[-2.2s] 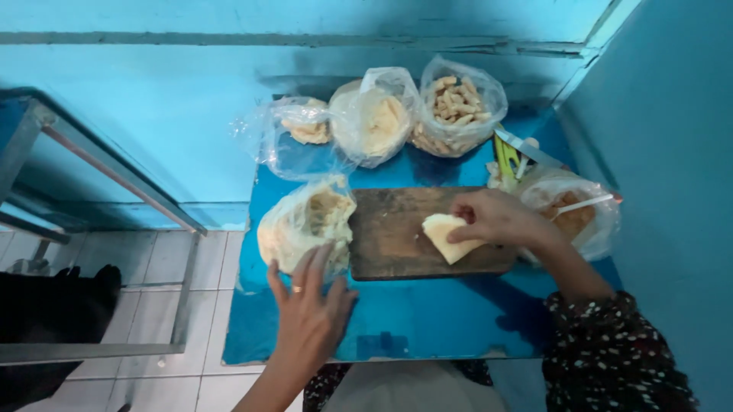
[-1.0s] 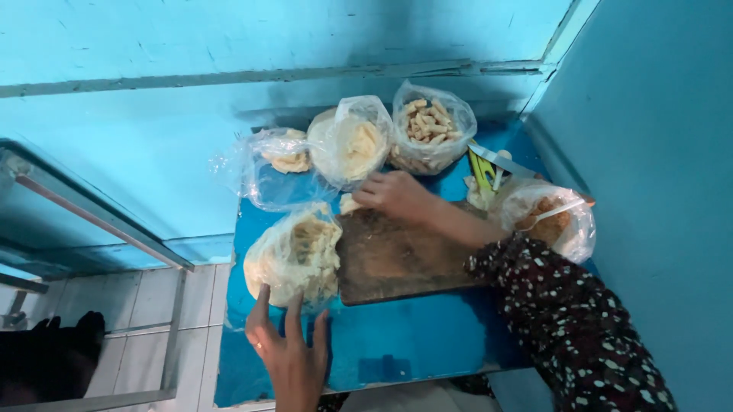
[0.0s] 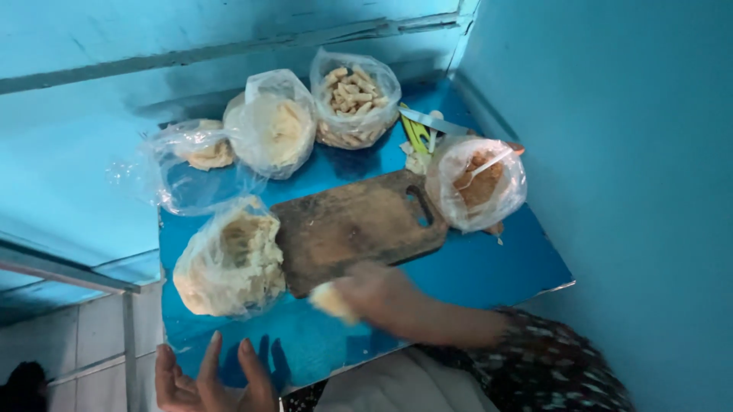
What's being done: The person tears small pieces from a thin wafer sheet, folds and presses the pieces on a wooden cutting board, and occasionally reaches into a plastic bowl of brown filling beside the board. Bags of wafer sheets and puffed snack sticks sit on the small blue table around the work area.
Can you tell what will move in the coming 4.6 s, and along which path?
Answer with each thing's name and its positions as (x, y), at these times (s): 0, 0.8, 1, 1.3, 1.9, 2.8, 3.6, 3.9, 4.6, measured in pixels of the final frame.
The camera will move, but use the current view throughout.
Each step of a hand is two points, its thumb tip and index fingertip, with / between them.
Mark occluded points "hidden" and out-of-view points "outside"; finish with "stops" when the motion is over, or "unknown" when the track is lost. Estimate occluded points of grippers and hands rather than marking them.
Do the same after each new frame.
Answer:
stack of pale wafer sheets: (332, 301) (425, 270) (403, 193) (328, 173) (384, 165) (239, 365) (430, 263) (334, 265) (311, 237)
left hand: (240, 341)/(214, 339) (262, 331)/(240, 324) (262, 328)/(244, 320) (277, 325)/(262, 316) (277, 334)/(262, 324) (192, 372)/(169, 371) (312, 297)/(304, 276) (297, 283)/(286, 263) (293, 265)/(319, 248)
right hand: (347, 306)/(341, 294) (444, 263)/(435, 245) (425, 200)/(414, 185) (351, 174)/(342, 168) (406, 148)/(400, 148) (275, 373)/(271, 370) (436, 261)/(416, 236) (351, 257)/(341, 239) (346, 258)/(327, 247)

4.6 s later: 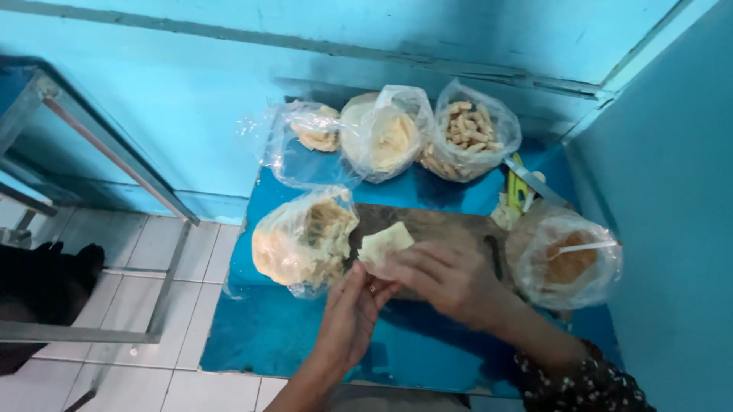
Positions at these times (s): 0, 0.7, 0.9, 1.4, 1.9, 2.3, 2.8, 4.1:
stack of pale wafer sheets: (385, 248) (381, 270) (379, 273) (370, 310) (381, 303) (378, 293) (378, 297) (361, 323)
thin square wafer piece: hidden hidden hidden (418, 207) (383, 236) stops
left hand: (357, 266)/(384, 260) (386, 284)/(383, 263) (387, 284)/(381, 264) (365, 320)/(363, 294) (375, 319)/(376, 291) (372, 307)/(376, 296) (375, 308)/(373, 287) (357, 334)/(355, 307)
right hand: (411, 282)/(400, 265) (409, 261)/(406, 259) (409, 271)/(404, 267) (431, 223)/(429, 218) (405, 243)/(399, 218) (396, 291)/(392, 285) (411, 262)/(403, 269) (418, 250)/(420, 244)

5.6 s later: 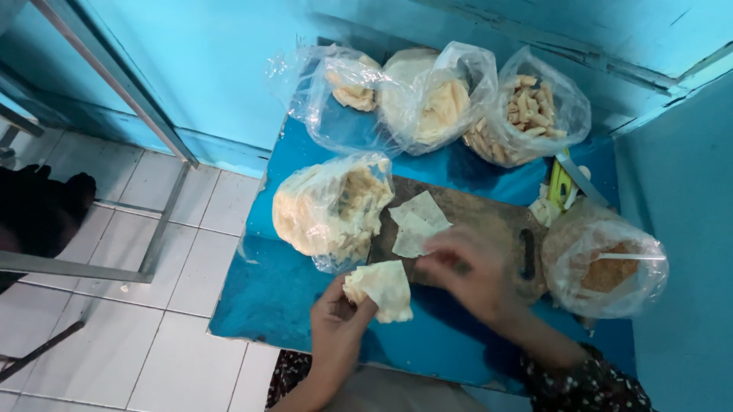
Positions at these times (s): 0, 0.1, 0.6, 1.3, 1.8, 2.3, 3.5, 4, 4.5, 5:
stack of pale wafer sheets: (380, 291) (381, 288) (372, 298) (334, 294) stops
pale wafer piece: hidden hidden (424, 259) (413, 279) (431, 289) (434, 278) (423, 254) (431, 262) (428, 260) (424, 262)
left hand: (375, 298)/(371, 275) (379, 298)/(375, 277) (370, 299)/(356, 266) (410, 306)/(410, 279) (406, 285)/(413, 270) (394, 287)/(396, 244) (393, 260)/(405, 233) (380, 270)/(392, 239) (377, 260)/(392, 225) (383, 278)/(392, 241)
right hand: (419, 267)/(422, 245) (403, 306)/(406, 280) (441, 243)/(439, 241) (427, 283)/(426, 267) (459, 267)/(423, 252) (439, 262)/(438, 232) (423, 252)/(425, 218) (441, 229)/(443, 216) (436, 243)/(449, 242) (427, 260)/(437, 251)

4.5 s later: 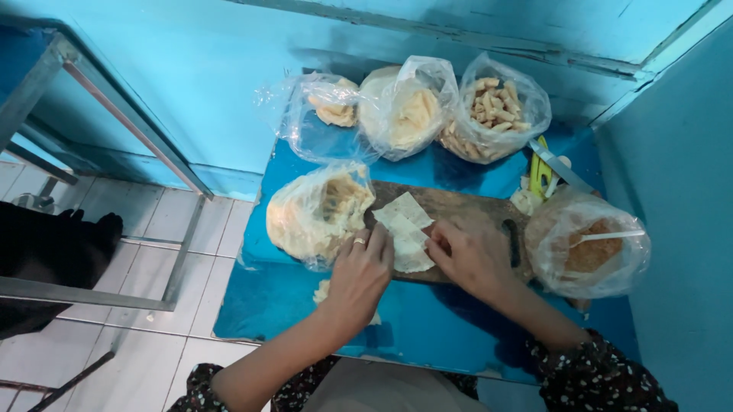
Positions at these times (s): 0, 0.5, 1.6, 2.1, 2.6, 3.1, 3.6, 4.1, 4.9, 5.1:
left hand: (374, 265)/(384, 230) (380, 282)/(385, 245) (411, 271)/(411, 248) (410, 268)/(411, 245) (389, 251)/(390, 224) (388, 257)/(389, 236) (390, 255)/(390, 233) (393, 252)/(394, 233) (392, 246)/(396, 225) (391, 248)/(393, 237)
right hand: (428, 244)/(441, 242) (420, 261)/(430, 252) (384, 205)/(358, 203) (380, 206)/(362, 214) (435, 222)/(417, 218) (430, 242)/(411, 207) (433, 224)/(414, 191) (448, 241)/(414, 233) (568, 232)/(573, 219) (621, 260)/(645, 241)

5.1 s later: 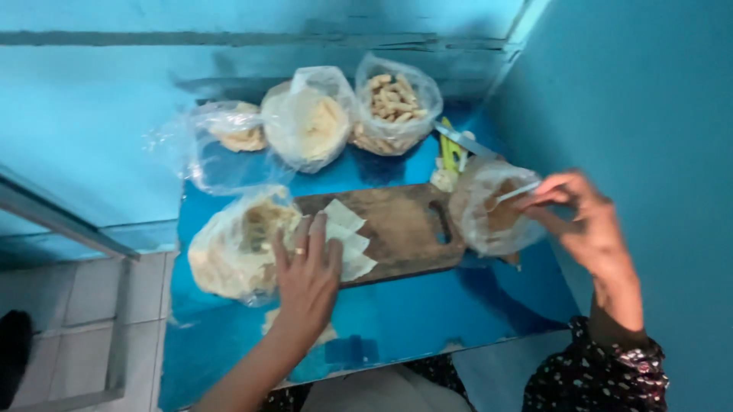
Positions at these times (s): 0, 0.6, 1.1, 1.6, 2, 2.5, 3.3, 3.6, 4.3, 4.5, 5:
white plastic spoon: (515, 193) (511, 195) (503, 203) (494, 241) stops
left hand: (330, 258)/(328, 246) (312, 285)/(305, 266) (327, 318)/(324, 301) (333, 323)/(330, 308) (327, 325)/(323, 309) (318, 292)/(314, 276) (314, 291)/(317, 273) (327, 303)/(327, 288) (333, 297)/(331, 291) (331, 294)/(329, 287) (317, 304)/(317, 280)
right hand: (527, 210)/(540, 189) (553, 195)/(569, 180) (513, 196)/(527, 158) (516, 193)/(527, 146) (498, 175)/(483, 142) (512, 182)/(533, 120) (497, 191)/(522, 154) (406, 240)/(406, 189) (367, 277)/(345, 253) (368, 273)/(354, 250) (381, 265)/(372, 218)

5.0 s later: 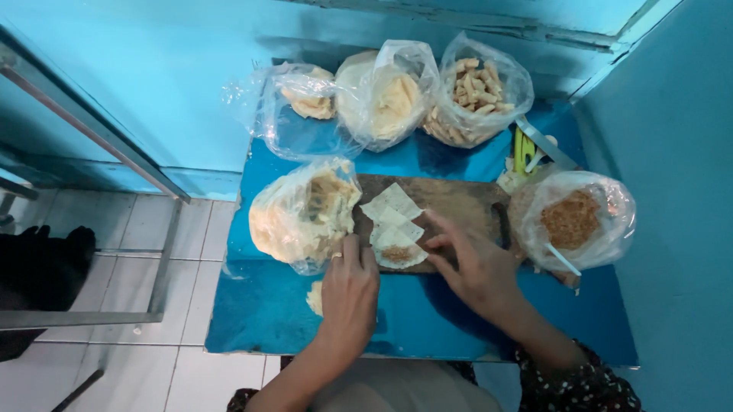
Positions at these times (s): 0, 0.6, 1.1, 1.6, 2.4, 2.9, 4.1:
pale wafer piece: (399, 254) (399, 254) (399, 254) (397, 255) (394, 247) stops
left hand: (359, 282)/(364, 259) (357, 277)/(364, 247) (360, 272)/(366, 252) (369, 272)/(385, 245) (377, 267)/(378, 244) (382, 253)/(376, 244) (380, 247)/(377, 240)
right hand: (432, 257)/(433, 208) (425, 256)/(416, 224) (422, 254)/(413, 224) (412, 251)/(408, 233) (397, 251)/(394, 233) (398, 244)/(393, 217) (397, 240)/(396, 225)

